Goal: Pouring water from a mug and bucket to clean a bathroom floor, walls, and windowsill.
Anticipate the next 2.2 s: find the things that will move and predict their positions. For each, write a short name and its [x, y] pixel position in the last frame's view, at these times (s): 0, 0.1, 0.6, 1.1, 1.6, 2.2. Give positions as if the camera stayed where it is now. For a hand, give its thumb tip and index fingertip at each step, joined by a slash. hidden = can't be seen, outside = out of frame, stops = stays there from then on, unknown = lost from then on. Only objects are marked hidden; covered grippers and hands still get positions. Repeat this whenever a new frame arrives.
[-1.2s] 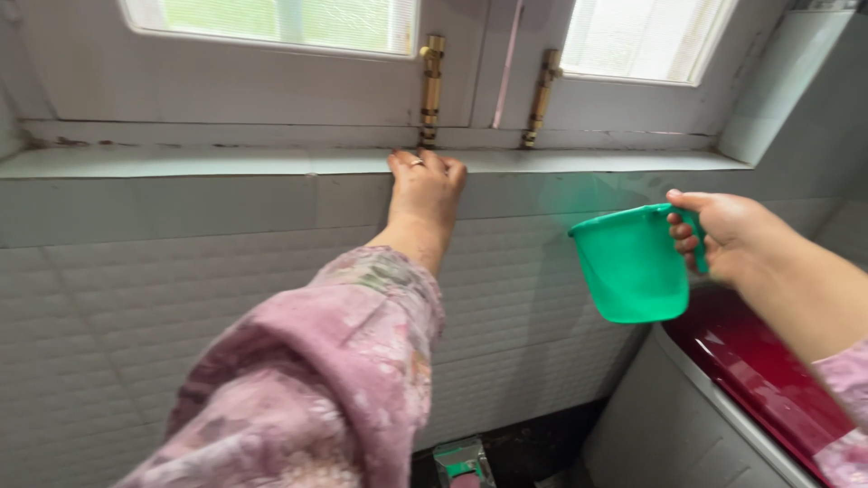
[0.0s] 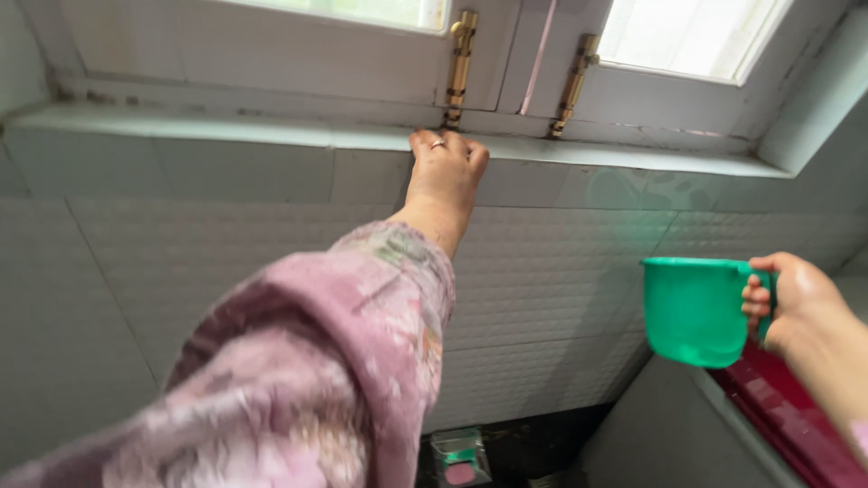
green plastic mug: [697, 310] [686, 316] [615, 312] [581, 303] [504, 269] [352, 263]
left hand: [457, 186]/[465, 138] [455, 183]/[461, 136] [433, 186]/[442, 132] [451, 211]/[452, 162] [341, 196]/[365, 147] [110, 164]/[98, 92]
right hand: [748, 263]/[759, 282] [747, 273]/[758, 290] [670, 253]/[684, 271] [633, 234]/[653, 251] [536, 191]/[552, 214] [398, 200]/[408, 215]

